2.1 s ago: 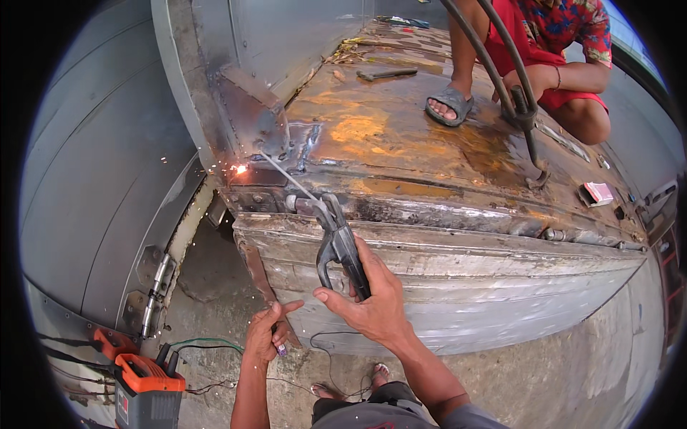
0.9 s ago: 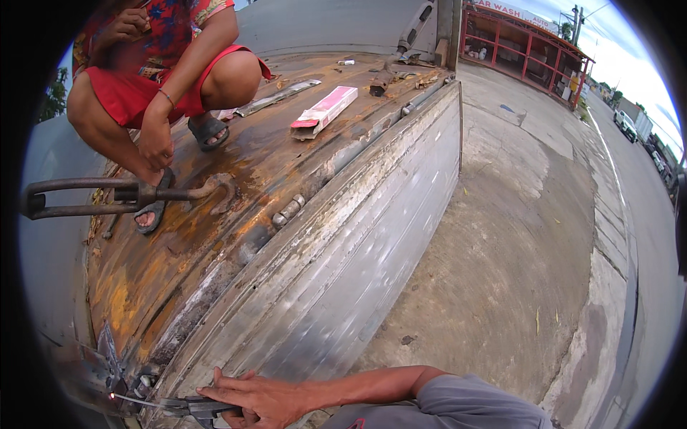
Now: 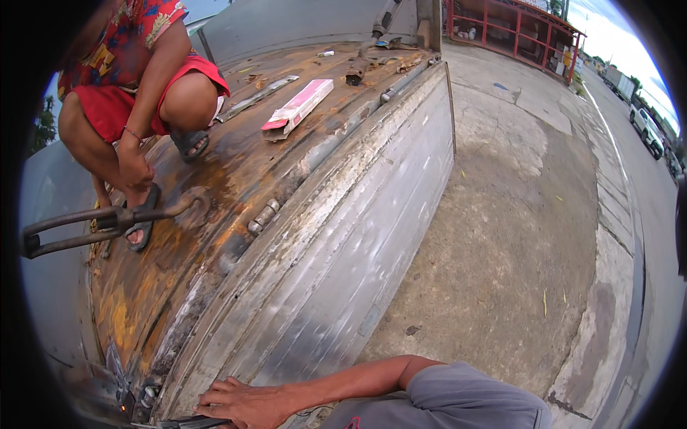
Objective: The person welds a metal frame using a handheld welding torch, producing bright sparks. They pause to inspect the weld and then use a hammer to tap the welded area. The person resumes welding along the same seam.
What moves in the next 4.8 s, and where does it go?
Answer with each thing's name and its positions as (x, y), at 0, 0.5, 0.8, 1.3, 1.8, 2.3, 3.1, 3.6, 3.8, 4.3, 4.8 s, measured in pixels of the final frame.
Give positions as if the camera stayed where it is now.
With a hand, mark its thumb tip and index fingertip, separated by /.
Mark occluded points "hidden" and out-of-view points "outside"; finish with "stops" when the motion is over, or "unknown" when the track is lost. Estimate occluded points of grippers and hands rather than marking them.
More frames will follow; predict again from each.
black welding electrode holder with rod: (195, 423) (188, 418) (192, 424) outside outside outside outside outside outside outside outside
ball-peen hammer: (108, 243) (108, 243) (108, 243) (108, 243) (137, 271) (119, 312) (125, 331) (138, 348) (142, 353) (183, 369) (186, 391)
left hand: (218, 403)/(202, 391) (196, 406)/(198, 404) (214, 403)/(202, 398) outside/(238, 428) outside outside outside outside outside outside outside
right hand: outside/(197, 405) (222, 409)/(193, 366) (215, 369)/(186, 326) (152, 281)/(124, 296) (125, 327)/(109, 333) (109, 418)/(94, 391) (130, 425)/(108, 411) (129, 421)/(109, 403) (134, 419)/(115, 398) (153, 399)/(145, 371) (158, 404)/(150, 379)

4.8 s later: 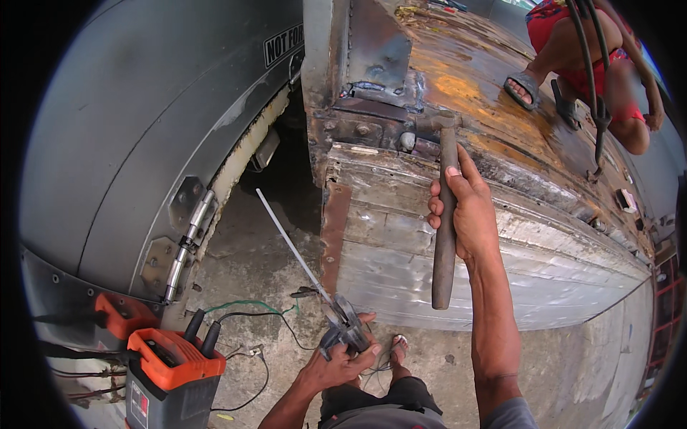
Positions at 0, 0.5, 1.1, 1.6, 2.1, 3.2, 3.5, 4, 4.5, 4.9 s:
black welding electrode holder with rod: (347, 327) (340, 329) (395, 306) (479, 214) (549, 159) (399, 288) (394, 290) (370, 298) (374, 296) (377, 296)
ball-peen hammer: (448, 198) (497, 148) (521, 130) (556, 141) (556, 141) (508, 128) (449, 164) (436, 148) (439, 146) (444, 145)
left hand: (376, 351)/(371, 342) (370, 354)/(366, 346) (431, 330)/(422, 321) (515, 250)/(482, 246) (510, 219)/(491, 204) (440, 284)/(423, 259) (434, 286)/(417, 261) (409, 293)/(395, 270) (414, 294)/(399, 271) (420, 295)/(402, 271)
right hand: (448, 170)/(452, 147) (495, 162)/(504, 131) (515, 134)/(507, 110) (509, 294)/(508, 193) (549, 224)/(539, 134) (506, 128)/(516, 129) (452, 177)/(466, 163) (425, 162)/(439, 150) (427, 157)/(442, 147) (430, 156)/(443, 146)

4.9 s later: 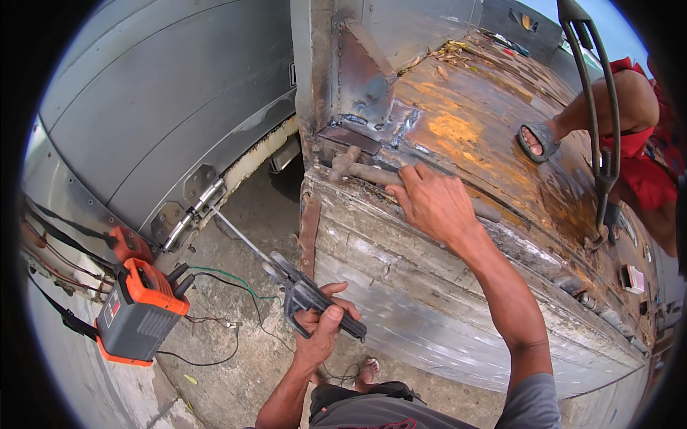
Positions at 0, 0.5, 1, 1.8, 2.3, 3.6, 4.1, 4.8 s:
black welding electrode holder with rod: (307, 296) (329, 289) (452, 212) (420, 176) (413, 172) (409, 171) stops
ball-peen hammer: (405, 181) (506, 169) (500, 176) stops
left hand: (337, 306)/(343, 286) (359, 306)/(363, 283) (483, 260)/(468, 245) (397, 199)/(406, 229) (391, 193)/(402, 221) (386, 192)/(396, 222) stops
right hand: (390, 190)/(411, 183) (492, 164)/(505, 166) (485, 268)/(469, 195) (411, 216)/(436, 151) (401, 211)/(430, 150) (401, 210)/(424, 151) (398, 216)/(423, 151) (394, 213)/(421, 148)

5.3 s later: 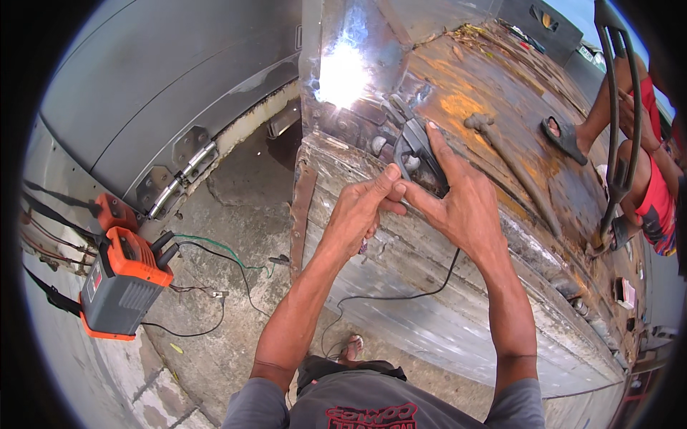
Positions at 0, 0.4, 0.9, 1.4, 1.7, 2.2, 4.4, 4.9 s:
black welding electrode holder with rod: (416, 146) (422, 149) (419, 148) (419, 148) (424, 146) (422, 146) (313, 271) (360, 256)
ball-peen hammer: (513, 167) (513, 167) (513, 167) (513, 167) (513, 167) (513, 167) (387, 160) (511, 159)
left hand: (388, 164)/(394, 202) (392, 165)/(398, 200) (394, 168)/(399, 199) (391, 167)/(395, 200) (394, 165)/(398, 197) (395, 170)/(399, 198) (326, 281)/(336, 266) (376, 269)/(381, 257)
right hand: (399, 188)/(435, 128) (406, 192)/(439, 129) (401, 190)/(437, 132) (401, 189)/(434, 132) (403, 189)/(438, 129) (402, 191)/(439, 128) (394, 181)/(362, 143) (511, 169)/(512, 145)

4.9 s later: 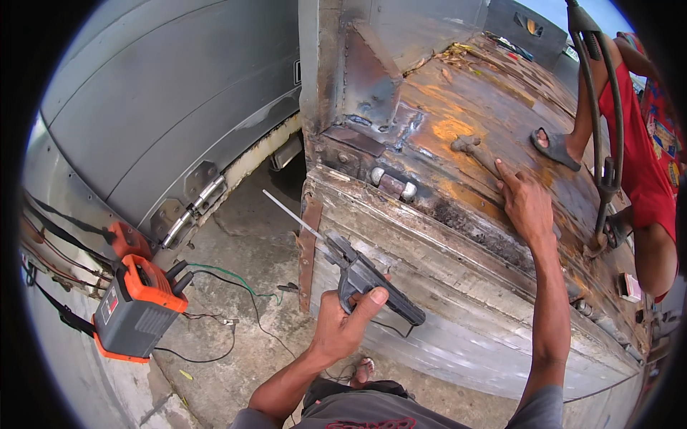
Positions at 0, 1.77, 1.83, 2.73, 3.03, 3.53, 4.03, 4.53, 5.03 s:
black welding electrode holder with rod: (365, 279) (413, 178) (413, 178) (412, 171) stops
left hand: (380, 290)/(385, 279) (390, 195)/(398, 233) (389, 196)/(397, 233) (388, 190)/(399, 223) stops
right hand: (501, 185)/(500, 162) (400, 218)/(429, 160) (400, 218)/(429, 160) (400, 209)/(428, 155) stops

